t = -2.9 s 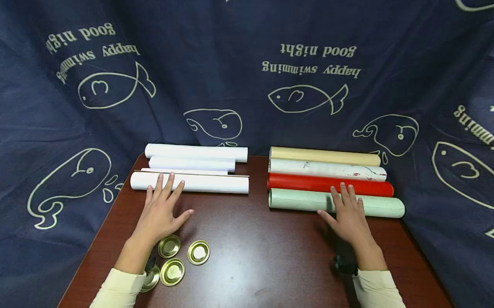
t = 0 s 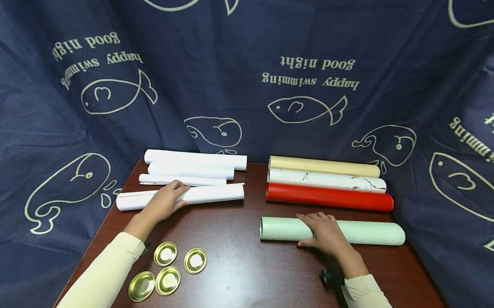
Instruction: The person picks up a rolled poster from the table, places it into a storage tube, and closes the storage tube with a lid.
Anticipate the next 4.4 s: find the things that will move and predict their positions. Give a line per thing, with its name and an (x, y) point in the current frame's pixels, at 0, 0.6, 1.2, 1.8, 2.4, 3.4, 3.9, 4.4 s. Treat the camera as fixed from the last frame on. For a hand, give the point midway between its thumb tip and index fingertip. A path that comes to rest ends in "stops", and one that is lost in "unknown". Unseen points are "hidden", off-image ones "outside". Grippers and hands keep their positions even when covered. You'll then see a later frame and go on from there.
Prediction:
thick white rolled poster: (182, 197) (180, 196) (189, 203) (195, 213) (192, 212) (196, 222) (199, 222) (201, 222)
mint green storage tube: (332, 231) (331, 236) (334, 233) (335, 233) (335, 233) (334, 236) stops
left hand: (194, 195) (188, 198) (195, 207) (203, 214) (204, 214) (208, 224) (217, 224) (221, 226)

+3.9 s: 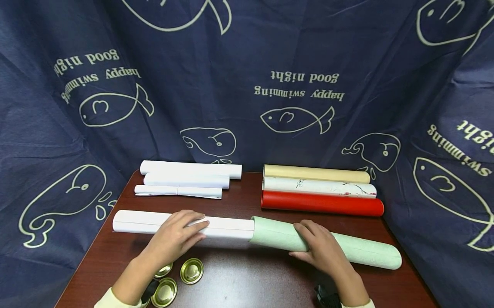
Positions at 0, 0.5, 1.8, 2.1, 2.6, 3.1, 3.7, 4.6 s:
thick white rolled poster: (194, 228) (197, 227) (217, 234) (217, 235) (218, 236) (221, 238) stops
mint green storage tube: (326, 244) (325, 242) (315, 244) (315, 245) (314, 245) (315, 247) (310, 248) (310, 249)
left hand: (212, 230) (216, 232) (220, 236) (198, 234) (191, 233) (208, 238) (227, 246) (214, 244)
right hand: (296, 240) (293, 241) (284, 245) (283, 246) (284, 246) (283, 247) (278, 249) (279, 251)

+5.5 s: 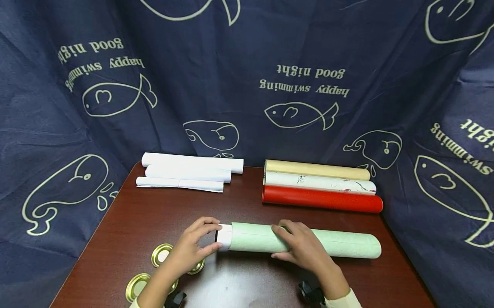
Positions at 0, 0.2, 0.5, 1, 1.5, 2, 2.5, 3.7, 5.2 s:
mint green storage tube: (306, 241) (304, 242) (303, 241) (302, 242) (302, 243) (303, 244) (302, 243) (298, 240) (315, 229)
gold metal lid: (197, 266) (197, 266) (197, 266) (197, 266) (197, 266) (193, 262) (195, 260) (214, 235) (246, 225)
left hand: (226, 239) (231, 239) (234, 236) (228, 237) (209, 256) (206, 264) (206, 263) (221, 235) (229, 236)
right hand: (276, 243) (275, 243) (274, 242) (274, 242) (275, 244) (276, 243) (275, 242) (272, 240) (288, 232)

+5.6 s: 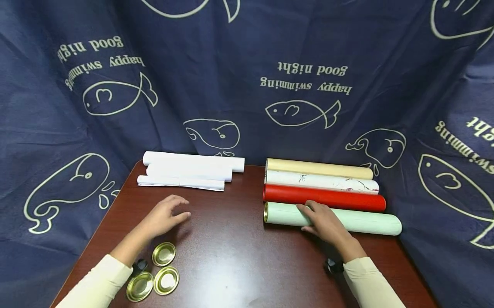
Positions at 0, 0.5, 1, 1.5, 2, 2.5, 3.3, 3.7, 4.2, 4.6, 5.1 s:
thin white rolled poster: (181, 182) (181, 182) (181, 184) (181, 183) (181, 185) (181, 186) (178, 193) (179, 196) (182, 197) (177, 200) (180, 205)
red storage tube: (325, 197) (325, 197) (325, 197) (325, 197) (325, 197) (324, 197) (324, 194) (326, 188) (330, 210) (328, 222) (318, 224)
left hand: (193, 209) (184, 188) (183, 184) (181, 188) (182, 186) (183, 188) (182, 193) (181, 196) (184, 197) (179, 200) (181, 206)
right hand: (303, 218) (302, 215) (311, 196) (310, 194) (308, 196) (306, 196) (307, 190) (304, 187) (307, 205) (307, 218) (300, 221)

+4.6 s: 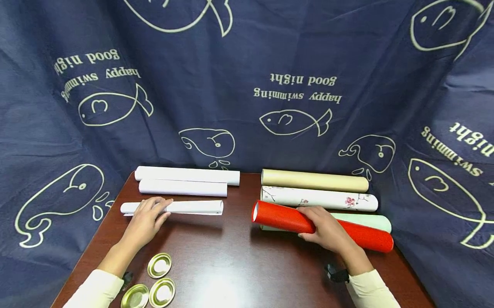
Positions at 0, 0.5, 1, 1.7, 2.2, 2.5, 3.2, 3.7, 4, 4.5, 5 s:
thin white rolled poster: (173, 208) (175, 212) (181, 218) (187, 226) (201, 231) (210, 232) (213, 232) (207, 229) (209, 229) (217, 233) (219, 231)
red storage tube: (323, 227) (313, 228) (308, 229) (304, 231) (299, 233) stops
left hand: (175, 208) (176, 214) (185, 219) (196, 226) (211, 232) (221, 234) (215, 234) (187, 231) (193, 231) (213, 235) (217, 235)
right hand: (303, 223) (295, 227) (289, 227) (285, 232) (280, 235) (278, 236) stops

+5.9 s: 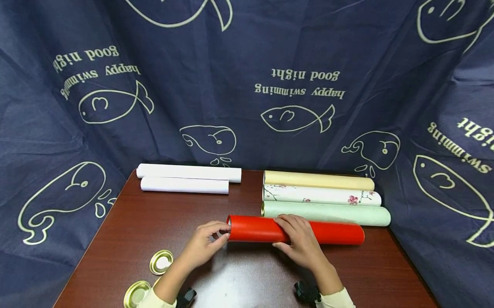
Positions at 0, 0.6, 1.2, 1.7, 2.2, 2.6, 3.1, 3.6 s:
gold metal lid: (161, 262) (161, 262) (161, 262) (161, 261) (164, 256) (180, 248) (207, 234) (223, 232)
left hand: (234, 234) (200, 238) (179, 254) (176, 261) (178, 255) (194, 247) (216, 233) (231, 231)

